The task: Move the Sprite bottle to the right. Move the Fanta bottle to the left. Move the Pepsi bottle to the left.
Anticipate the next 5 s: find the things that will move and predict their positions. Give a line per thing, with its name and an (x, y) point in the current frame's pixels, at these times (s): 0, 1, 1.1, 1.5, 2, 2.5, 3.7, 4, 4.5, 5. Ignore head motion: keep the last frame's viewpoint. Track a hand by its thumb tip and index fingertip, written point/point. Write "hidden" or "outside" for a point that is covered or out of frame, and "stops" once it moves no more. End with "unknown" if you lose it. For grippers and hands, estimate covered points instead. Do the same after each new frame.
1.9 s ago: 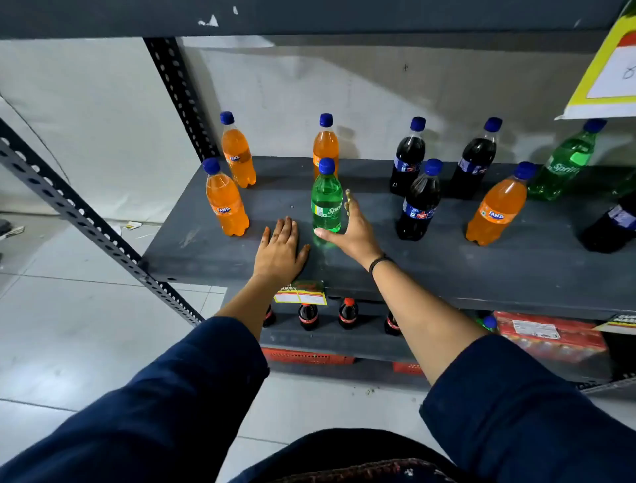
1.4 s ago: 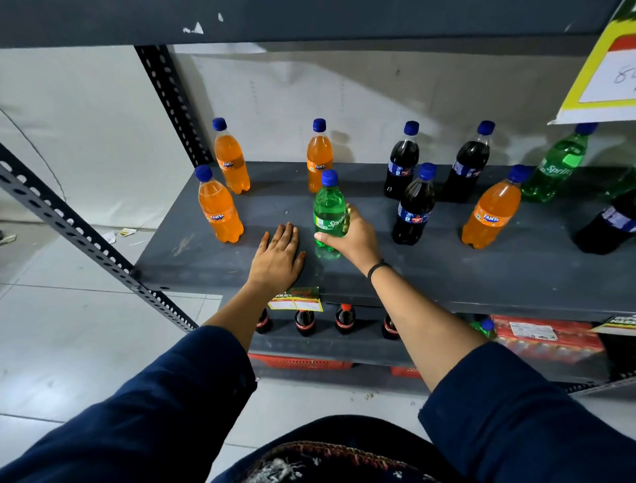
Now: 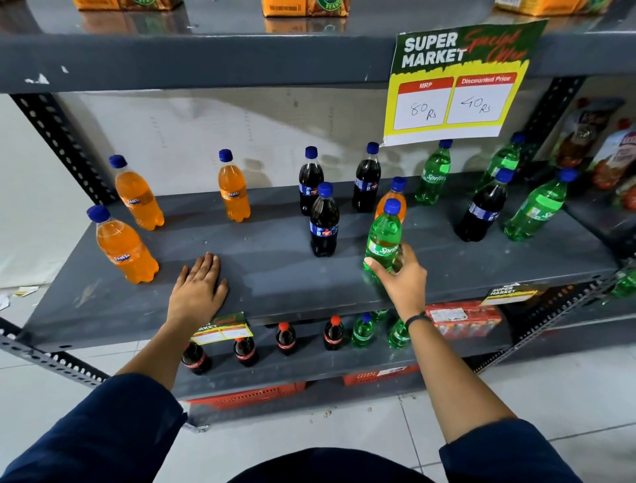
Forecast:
orange Fanta bottle: (389, 201) (389, 201) (389, 201) (397, 210) (427, 247) (298, 257) (247, 235) stops
dark Pepsi bottle: (483, 209) (483, 209) (483, 209) (483, 209) (483, 209) (483, 209) (483, 209) (483, 209) (483, 209) (459, 210)
left hand: (223, 278)/(214, 254) (223, 280)/(213, 256) (224, 280)/(212, 256) (225, 280)/(212, 256) (222, 278)/(213, 255) (219, 278)/(212, 254) (295, 290)/(284, 278) (329, 270)/(307, 252) (325, 266)/(298, 252) (326, 265)/(298, 250)
right hand: (367, 260)/(390, 244) (394, 245)/(407, 219) (393, 245)/(397, 220) (390, 247)/(390, 223) (409, 275)/(422, 256) (285, 289)/(302, 263) (348, 276)/(352, 274) (428, 258)/(432, 255) (459, 227)/(498, 220) (437, 232)/(457, 221)

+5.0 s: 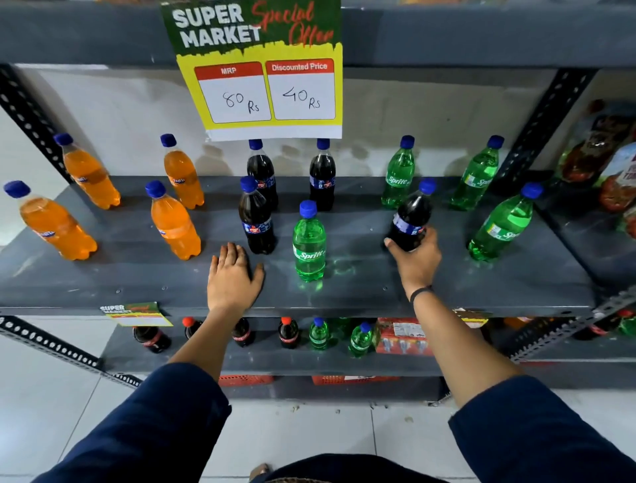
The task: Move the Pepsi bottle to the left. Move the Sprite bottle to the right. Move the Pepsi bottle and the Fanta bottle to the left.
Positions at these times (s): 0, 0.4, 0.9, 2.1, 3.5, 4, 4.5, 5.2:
green Sprite bottle: (309, 244) (309, 244) (309, 244) (409, 225) (402, 221) stops
orange Fanta bottle: (175, 224) (175, 224) (175, 224) (175, 224) (175, 224) (175, 224) (178, 222) (160, 227)
dark Pepsi bottle: (409, 219) (336, 216) (335, 219) (335, 219) (328, 223) stops
left hand: (259, 263)/(237, 245) (258, 263)/(236, 244) (258, 263)/(236, 244) (258, 263)/(236, 244) (275, 246)/(250, 225) (156, 260)/(141, 263) (92, 248)/(38, 231) (95, 256)/(42, 238)
right hand: (383, 241)/(409, 231) (325, 248)/(343, 225) (341, 243)/(360, 239) (386, 243)/(413, 234) (308, 252)/(335, 228) (197, 279)/(220, 262) (167, 246)/(198, 234) (189, 257)/(209, 243)

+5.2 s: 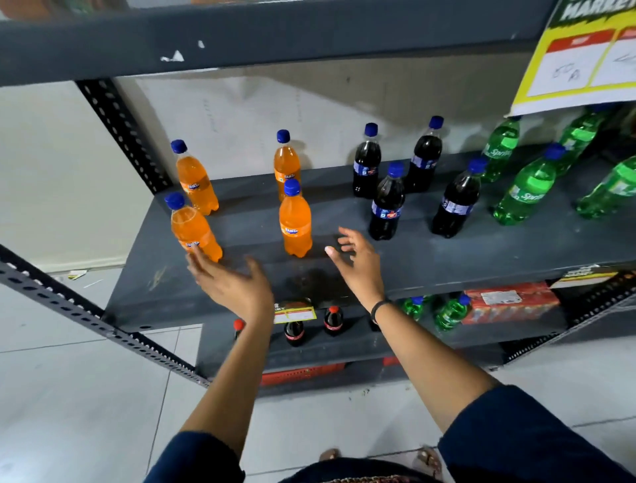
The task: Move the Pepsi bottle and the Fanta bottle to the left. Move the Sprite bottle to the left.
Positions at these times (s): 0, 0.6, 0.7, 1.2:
left hand: (254, 257)/(205, 245) (531, 243)/(498, 210) (539, 229)/(494, 201) (545, 220)/(513, 202)
right hand: (333, 248)/(345, 233) (599, 220)/(633, 220) (600, 218)/outside (583, 210)/(597, 199)

